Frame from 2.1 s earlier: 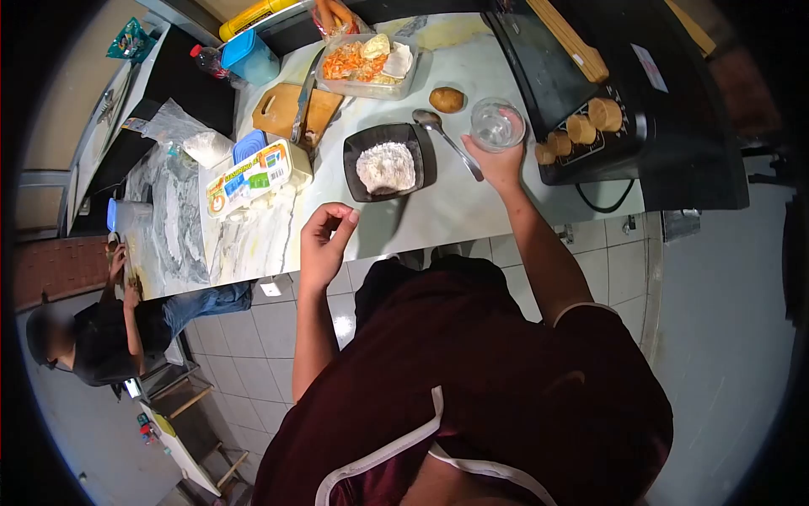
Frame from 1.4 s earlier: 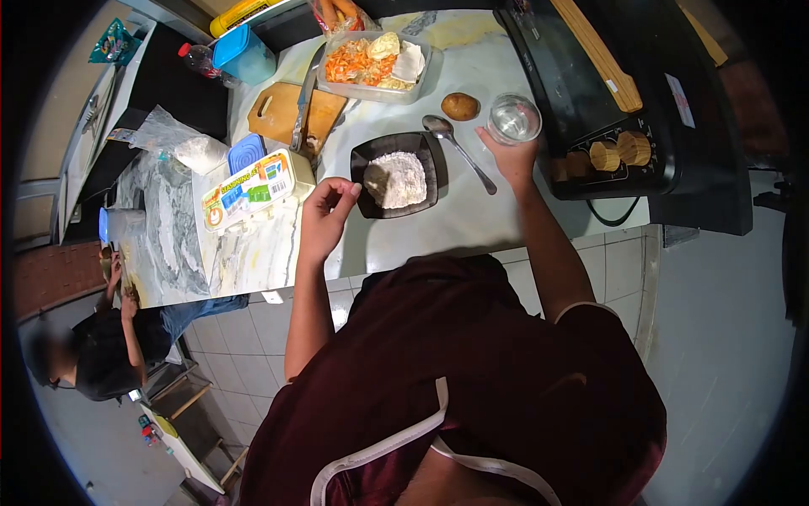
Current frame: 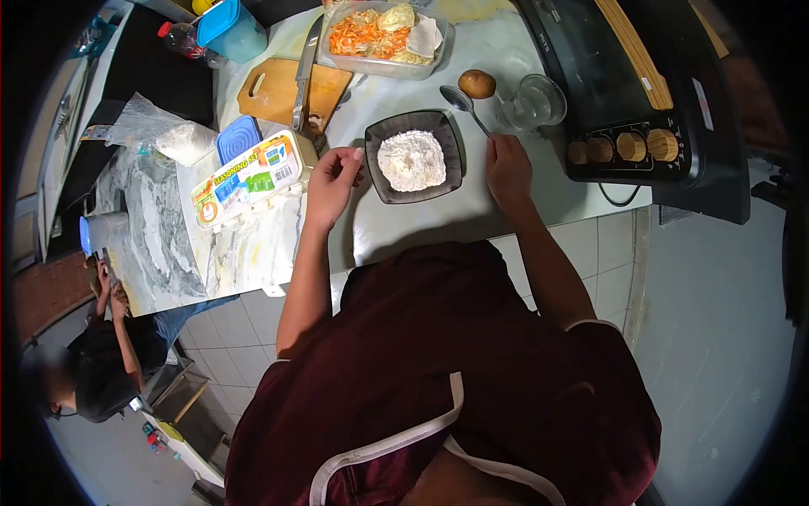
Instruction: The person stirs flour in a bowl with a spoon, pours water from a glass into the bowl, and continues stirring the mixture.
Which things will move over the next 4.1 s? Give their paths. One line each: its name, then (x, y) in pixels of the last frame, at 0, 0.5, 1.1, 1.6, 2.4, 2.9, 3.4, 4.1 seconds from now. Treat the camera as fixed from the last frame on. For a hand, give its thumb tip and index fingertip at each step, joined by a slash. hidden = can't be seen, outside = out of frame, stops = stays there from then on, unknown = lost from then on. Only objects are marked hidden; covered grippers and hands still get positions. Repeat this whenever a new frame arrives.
metal spoon: (477, 119) (457, 133) (454, 138) (466, 135) (446, 160) (459, 166) (445, 151) (439, 156)
left hand: (360, 150)/(361, 155) (366, 152)/(365, 155) (371, 156)/(368, 152) (370, 154)/(370, 155) (367, 154)/(369, 157) (369, 156)/(374, 173) stops
right hand: (489, 140)/(492, 135) (492, 156)/(494, 155) (467, 134)/(472, 126) (488, 120)/(473, 133) (458, 160)/(454, 156) (472, 150)/(463, 160) (449, 155)/(448, 151) (440, 162)/(438, 157)

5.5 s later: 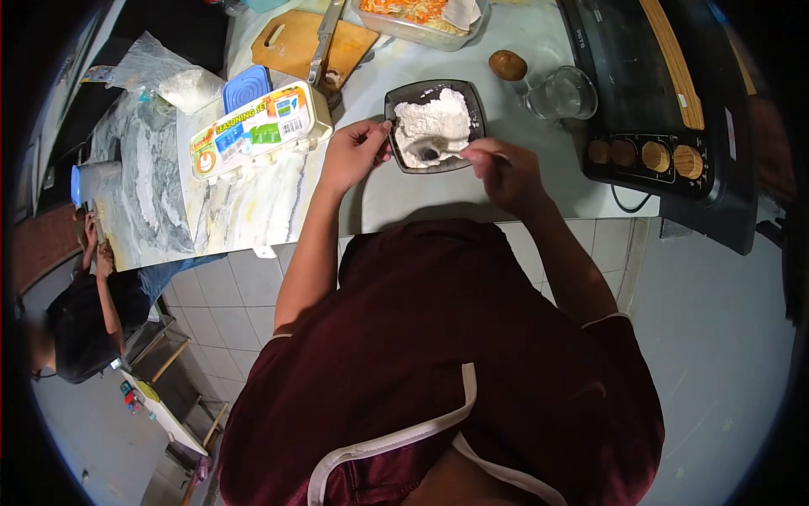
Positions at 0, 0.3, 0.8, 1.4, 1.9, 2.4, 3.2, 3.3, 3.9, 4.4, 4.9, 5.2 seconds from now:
metal spoon: (458, 153) (462, 148) (466, 144) (480, 132) (481, 130) (483, 123) (475, 143) (479, 136) (471, 145) (475, 135) (479, 127) (486, 125)
right hand: (471, 150)/(468, 147) (475, 150)/(474, 147) (478, 152)/(476, 146) (489, 139)/(488, 134) (486, 132)/(486, 127) (514, 119)/(504, 109) (493, 151)/(488, 141) (495, 150)/(490, 141) (488, 158)/(483, 151) (491, 153)/(489, 143) (499, 141)/(495, 132) (504, 139)/(497, 130)

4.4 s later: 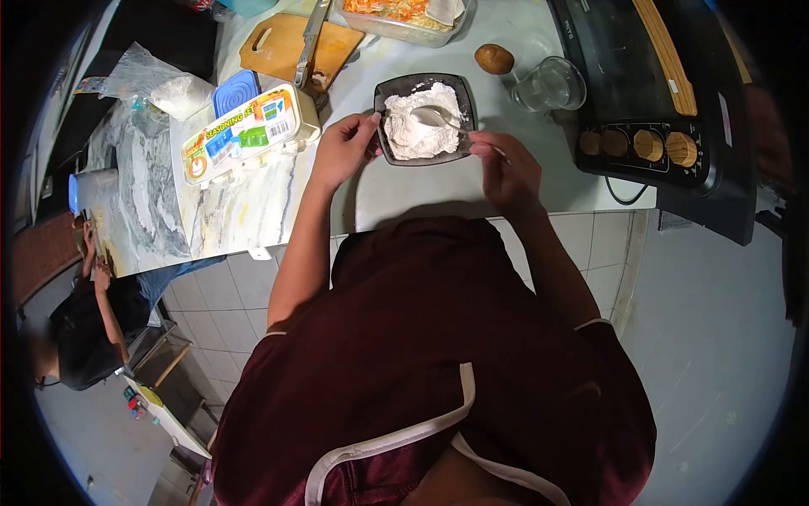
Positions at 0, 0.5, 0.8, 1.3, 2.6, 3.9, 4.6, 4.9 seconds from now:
clear drinking glass: (550, 85) (550, 85) (550, 85) (550, 85) (536, 106) (491, 110) (505, 100) (494, 122)
metal spoon: (458, 129) (463, 122) (470, 119) (458, 93) (434, 66) (426, 67) stops
left hand: (377, 113)/(383, 128) (378, 114)/(383, 130) (377, 114)/(382, 129) (378, 114)/(383, 130) (386, 142)/(387, 161) (355, 128)/(359, 147) stops
right hand: (476, 147)/(473, 137) (484, 134)/(479, 125) (488, 132)/(481, 124) (493, 93)/(480, 88) (507, 120)/(555, 84) (487, 122)/(509, 74) (499, 114)/(525, 70) (493, 136)/(511, 89)

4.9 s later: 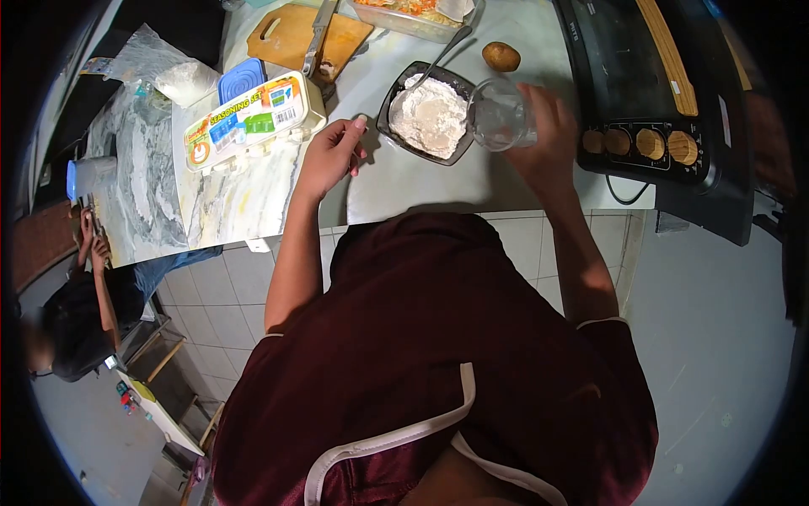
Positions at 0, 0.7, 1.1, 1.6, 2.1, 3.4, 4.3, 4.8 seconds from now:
clear drinking glass: (503, 115) (502, 88) (551, 96) stops
metal spoon: (437, 59) (437, 59) (437, 59) (442, 58) (469, 80) (465, 99) (470, 99) (459, 124)
left hand: (364, 116)/(367, 136) (362, 114)/(367, 131) (367, 112)/(371, 129) (383, 119)/(379, 139) (366, 80)/(364, 97) (371, 102)/(372, 121) stops
right hand: (501, 129)/(521, 83) (492, 112)/(521, 64) (515, 104)/(555, 83) (518, 99)/(558, 82) (521, 98)/(565, 84) (490, 101)/(484, 101) (487, 108)/(484, 101) (483, 135)/(480, 131)

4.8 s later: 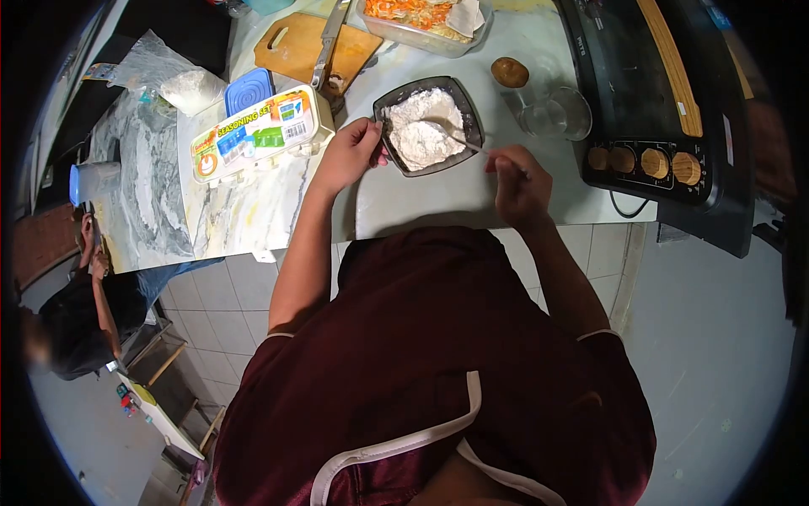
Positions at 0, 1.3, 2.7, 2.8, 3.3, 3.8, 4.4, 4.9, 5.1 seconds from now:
metal spoon: (470, 145) (462, 147) (481, 116) (475, 119) (472, 129) (471, 146) stops
left hand: (381, 121)/(383, 138) (382, 128)/(381, 139) (379, 103)/(371, 107) (379, 102)/(373, 103) (376, 106)/(373, 106) (374, 111)/(373, 111) (378, 126)/(379, 126) (398, 141)/(380, 119) (378, 118)/(378, 124)
right hand: (494, 157)/(491, 152) (471, 168)/(476, 158) (494, 137)/(496, 126) (483, 141)/(486, 130) (477, 151)/(479, 139) (480, 156)/(478, 150) (484, 148)/(487, 144) (489, 157)/(487, 152) (485, 156)/(484, 149)

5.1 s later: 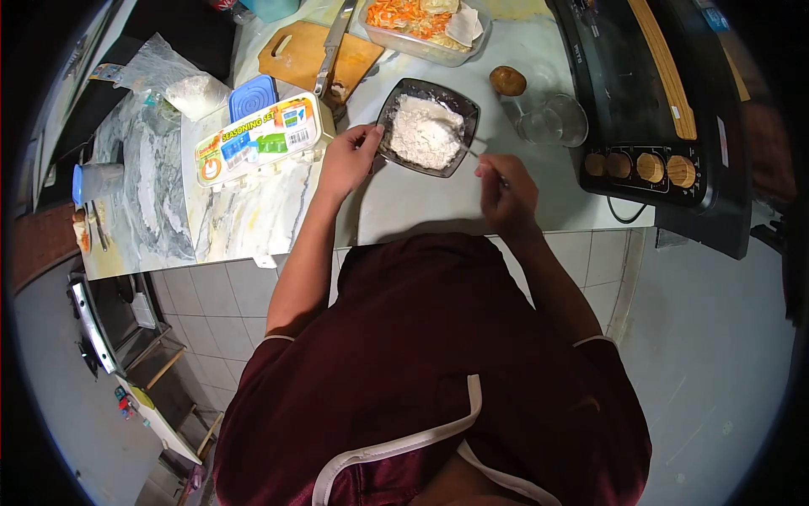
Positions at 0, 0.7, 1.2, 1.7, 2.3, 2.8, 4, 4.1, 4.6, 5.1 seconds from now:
metal spoon: (468, 149) (464, 150) (480, 144) (457, 158) (488, 153) (463, 166) (494, 137) (484, 139) (472, 151) (488, 140)
dark square bowl of flour: (426, 128) (435, 131) (434, 137) (440, 138) (444, 143) (443, 138) (441, 130) stops
left hand: (379, 126)/(379, 131) (389, 123)/(388, 140) (383, 131)/(371, 151) (395, 150)/(390, 166) (403, 128)/(397, 155) (400, 139)/(400, 166) (392, 128)/(382, 152) (392, 128)/(382, 152) (392, 132)/(385, 156) (398, 144)/(396, 172)
right hand: (483, 162)/(482, 156) (478, 171)/(477, 166) (489, 170)/(493, 163) (471, 172)/(474, 163) (494, 170)/(495, 164) (479, 186)/(482, 179) (498, 151)/(500, 144) (488, 147)/(489, 141) (485, 166)/(484, 161) (500, 145)/(502, 145)

